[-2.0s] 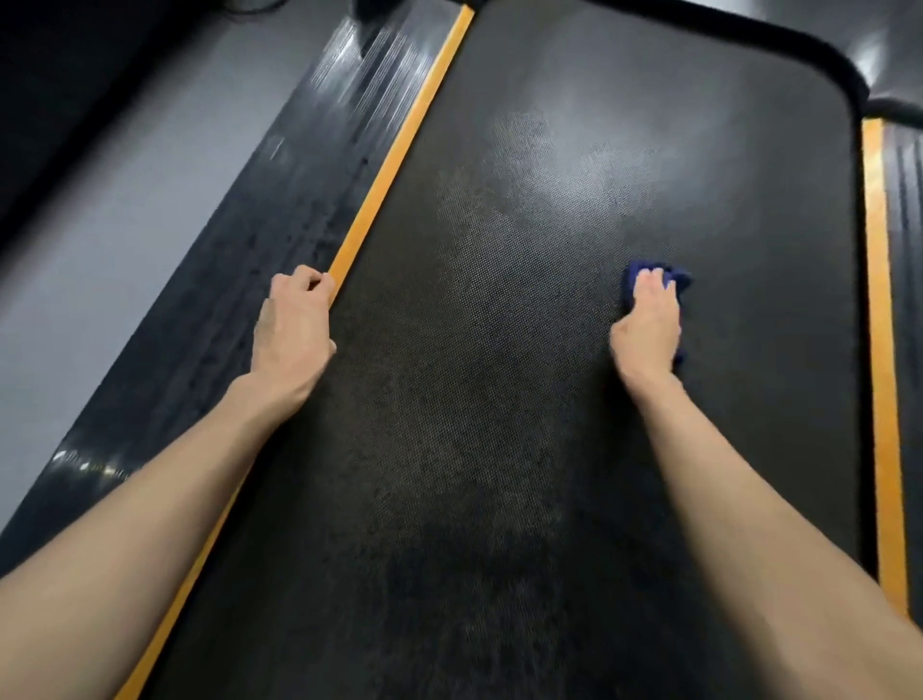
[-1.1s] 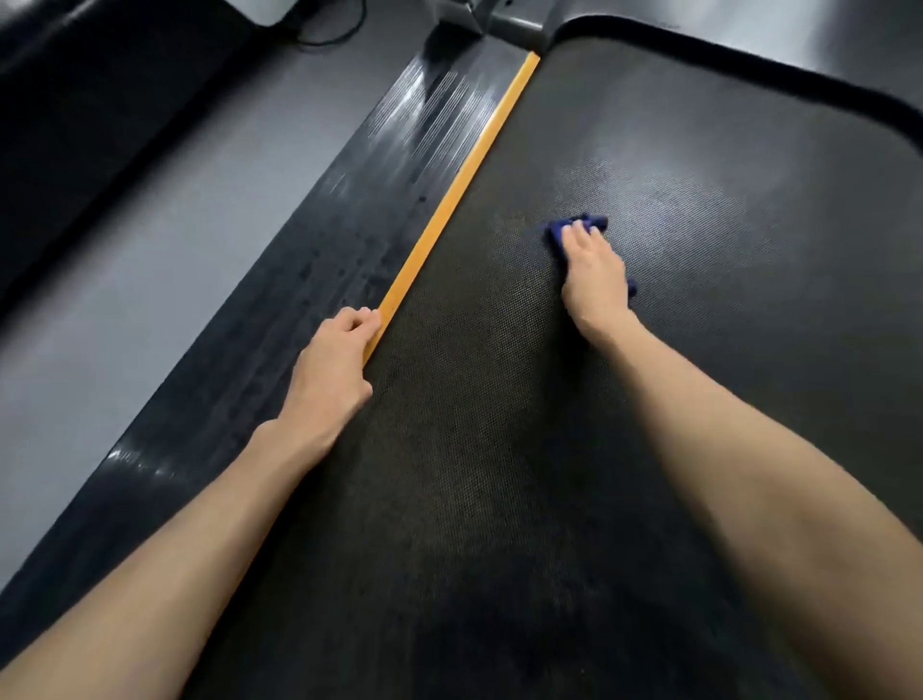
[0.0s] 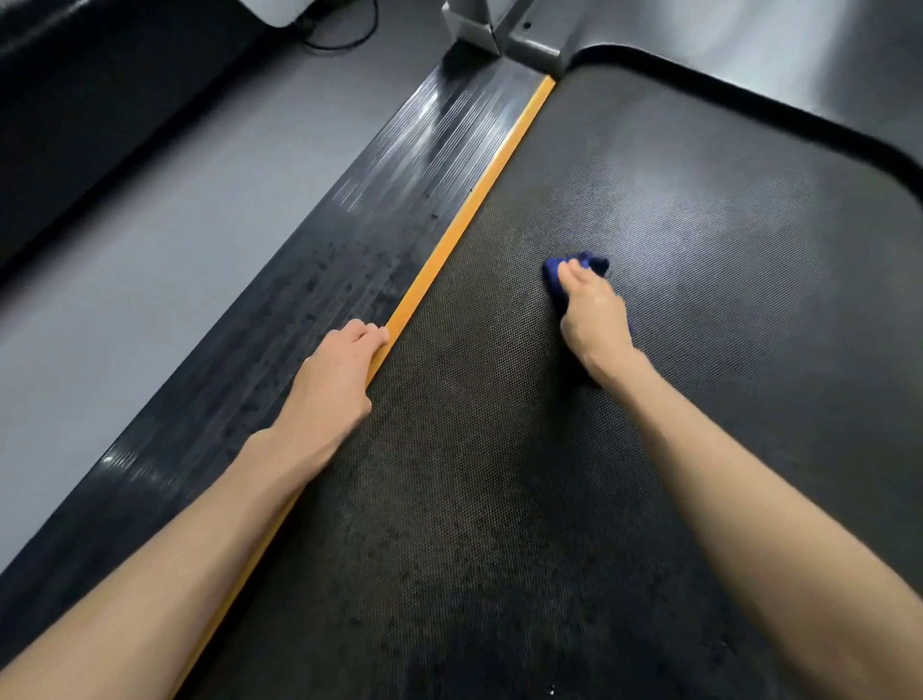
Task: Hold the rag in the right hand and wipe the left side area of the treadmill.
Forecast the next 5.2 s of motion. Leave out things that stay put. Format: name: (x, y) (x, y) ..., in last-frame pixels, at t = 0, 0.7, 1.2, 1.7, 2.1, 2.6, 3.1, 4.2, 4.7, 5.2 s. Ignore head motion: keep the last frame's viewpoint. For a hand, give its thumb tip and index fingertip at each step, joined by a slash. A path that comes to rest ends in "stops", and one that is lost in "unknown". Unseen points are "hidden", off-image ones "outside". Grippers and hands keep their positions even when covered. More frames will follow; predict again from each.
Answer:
blue rag: (573, 274) (435, 474) (375, 466) (392, 459) (343, 538) (377, 522) (523, 467) (585, 439) (549, 449) (578, 386)
left hand: (360, 379)/(386, 320) (337, 396)/(355, 355) (305, 432)/(337, 379) (299, 463)/(337, 382) (298, 456)/(335, 380) (299, 464)/(337, 384) (300, 462)/(333, 383) (305, 475)/(325, 439) (289, 471)/(312, 433) (261, 510)/(309, 432)
right hand: (580, 303)/(566, 273) (461, 524)/(415, 496) (382, 527)/(349, 501) (413, 510)/(380, 487) (345, 588)/(314, 543) (362, 617)/(361, 535) (531, 519)/(512, 471) (600, 497)/(574, 445) (565, 500)/(538, 455) (583, 429)/(568, 387)

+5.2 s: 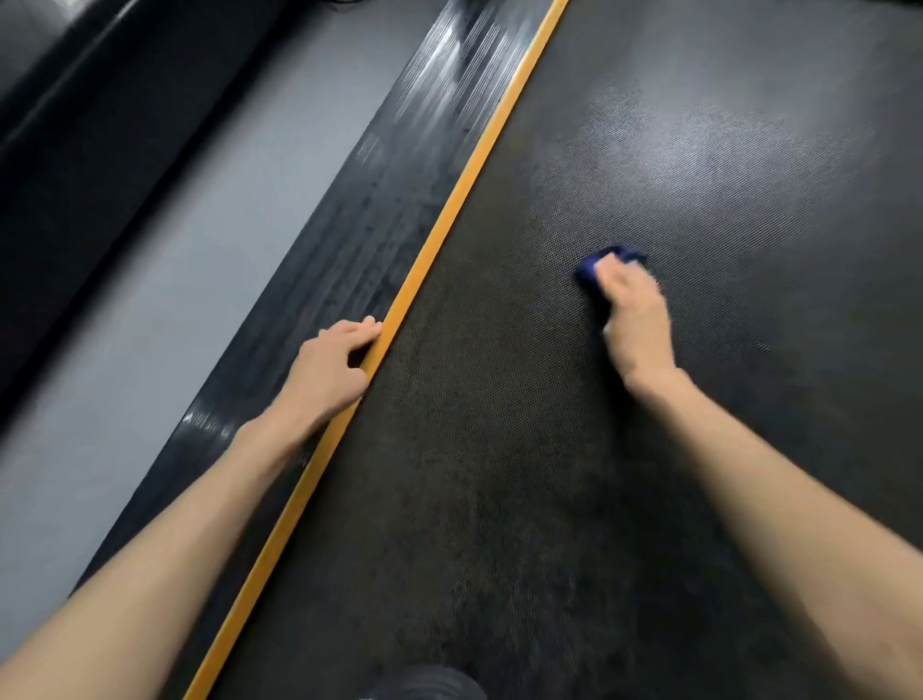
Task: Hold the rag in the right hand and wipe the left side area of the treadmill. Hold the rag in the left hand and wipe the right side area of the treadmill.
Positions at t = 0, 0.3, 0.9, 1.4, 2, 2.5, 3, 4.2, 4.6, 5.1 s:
blue rag: (610, 267) (402, 392) (413, 367) (439, 345) (395, 439) (357, 511) (388, 484) (627, 450) (835, 392) (838, 371)
left hand: (349, 371)/(379, 315) (340, 378)/(377, 311) (338, 378)/(378, 308) (341, 369)/(378, 307) (333, 404)/(357, 348) (322, 402)/(353, 349) (343, 394)/(353, 367) (551, 360)/(578, 311) (765, 374)/(791, 343) (875, 439)/(877, 366)
right hand: (617, 305)/(601, 271) (415, 428)/(387, 413) (429, 402)/(404, 396) (455, 382)/(422, 364) (425, 466)/(395, 451) (382, 541)/(356, 528) (421, 524)/(385, 503) (647, 501)/(607, 457) (846, 387)/(850, 349) outside

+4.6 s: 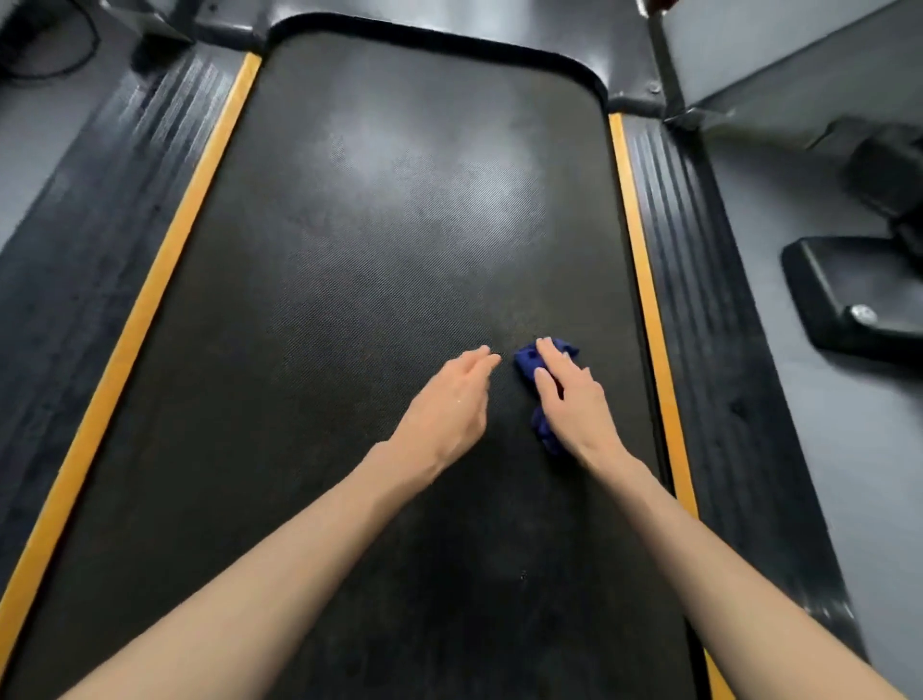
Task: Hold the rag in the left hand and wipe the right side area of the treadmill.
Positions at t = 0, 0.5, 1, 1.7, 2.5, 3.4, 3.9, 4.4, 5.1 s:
blue rag: (541, 375) (545, 355) (523, 251) (617, 392) (590, 284) (620, 406) (637, 419) (612, 370) (581, 409)
left hand: (478, 379)/(494, 346) (583, 401)/(568, 343) (518, 242)/(531, 212) (594, 384)/(619, 381) (583, 273)/(585, 285) (603, 402)/(614, 404) (623, 418)/(641, 418) (592, 371)/(606, 369) (559, 402)/(577, 401)
right hand: (544, 369)/(542, 337) (685, 342)/(681, 309) (679, 352)/(680, 318) stops

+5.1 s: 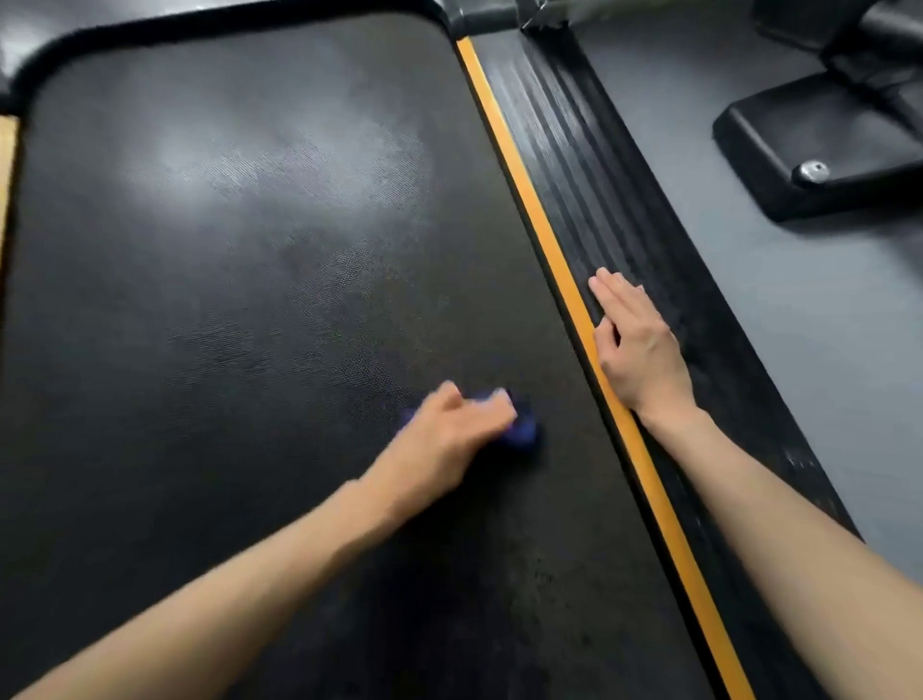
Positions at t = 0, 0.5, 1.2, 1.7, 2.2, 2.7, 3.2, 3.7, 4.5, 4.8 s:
blue rag: (508, 423) (453, 373) (584, 512) (570, 474) (527, 386) (472, 386) (533, 455) (587, 603) (512, 367) (636, 667)
left hand: (480, 424)/(501, 413) (438, 379)/(438, 374) (557, 529)/(581, 502) (556, 478)/(567, 478) (510, 403)/(524, 380) (444, 394)/(459, 371) (503, 460)/(520, 435) (558, 599)/(581, 566) (485, 373)/(502, 352) (603, 680)/(639, 653)
right hand: (605, 312)/(596, 273) (599, 337)/(592, 292) (651, 422)/(640, 367) (634, 431)/(637, 367) (633, 442)/(642, 381) stops

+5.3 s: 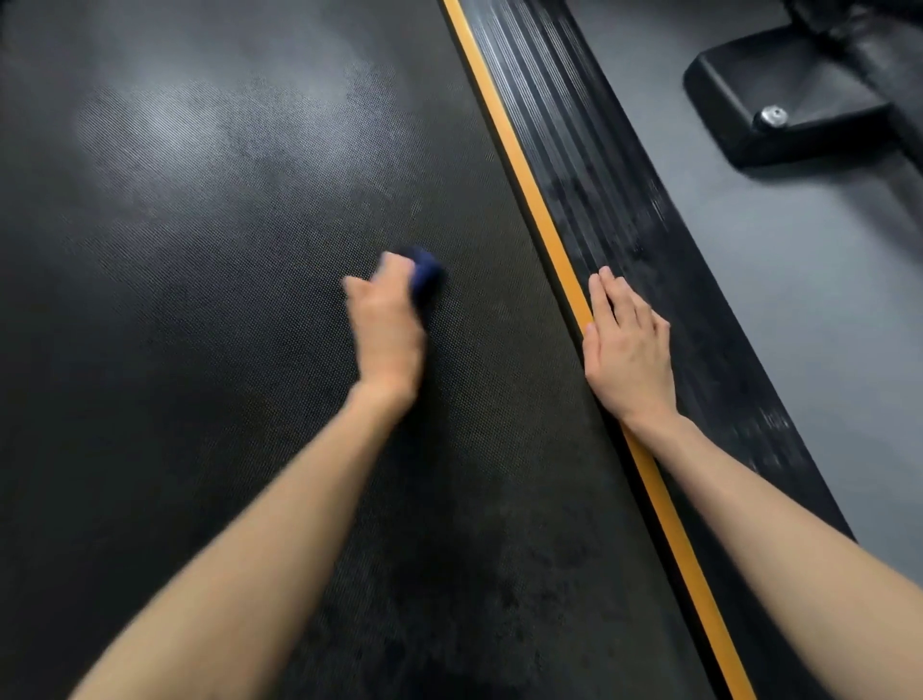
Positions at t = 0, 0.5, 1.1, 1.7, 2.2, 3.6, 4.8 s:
blue rag: (417, 273) (330, 213) (362, 195) (435, 256) (533, 394) (570, 423) (624, 609)
left hand: (398, 291)/(410, 280) (316, 227)/(316, 205) (346, 212)/(362, 197) (415, 270)/(420, 246) (502, 401)/(523, 375) (537, 428)/(563, 399) (598, 593)/(619, 565)
right hand: (590, 323)/(598, 277) (591, 323)/(598, 279) (591, 323)/(596, 281) (591, 327)/(601, 275) (591, 327)/(599, 277) (625, 457)/(647, 400) (637, 450)/(649, 394)

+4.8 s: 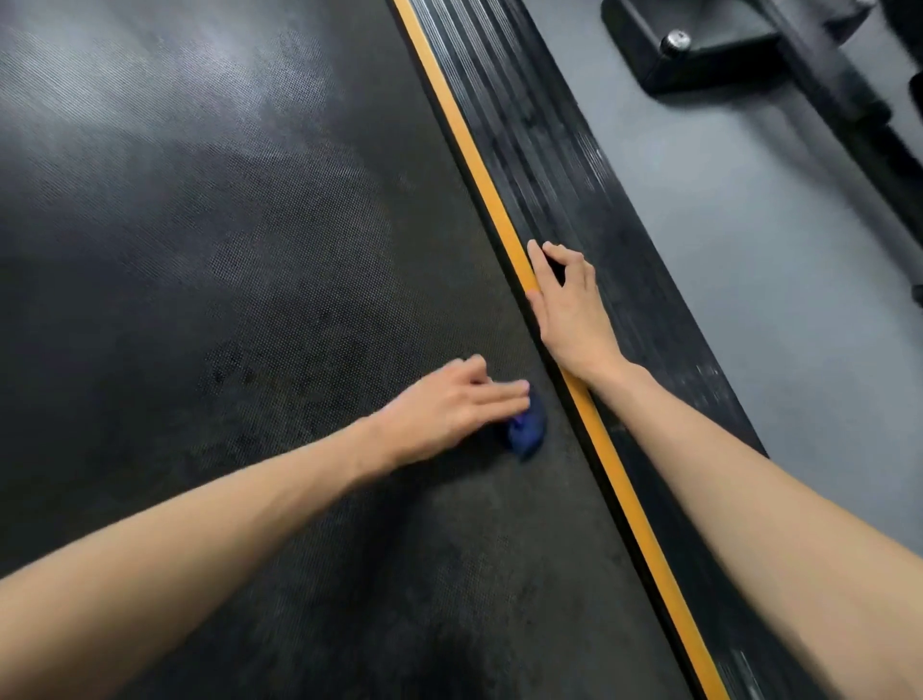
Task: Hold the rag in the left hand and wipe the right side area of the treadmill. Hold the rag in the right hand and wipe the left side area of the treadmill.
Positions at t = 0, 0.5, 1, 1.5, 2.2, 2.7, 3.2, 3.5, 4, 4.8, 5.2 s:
blue rag: (521, 423) (525, 437) (537, 442) (527, 443) (382, 405) (390, 232) (179, 362) (117, 393) (97, 311) outside (59, 364)
left hand: (495, 408)/(518, 392) (499, 419)/(521, 413) (511, 446)/(542, 438) (509, 445)/(536, 434) (394, 360)/(404, 316) (12, 414)/(76, 380) outside outside outside outside outside
right hand: (531, 290)/(538, 238) (532, 288)/(539, 236) (534, 287)/(539, 237) (535, 289)/(542, 236) (412, 320)/(419, 299) (384, 240)/(394, 200) (221, 386)/(175, 373) (157, 431)/(107, 398) (134, 360)/(101, 322) outside (133, 376)/(38, 356)

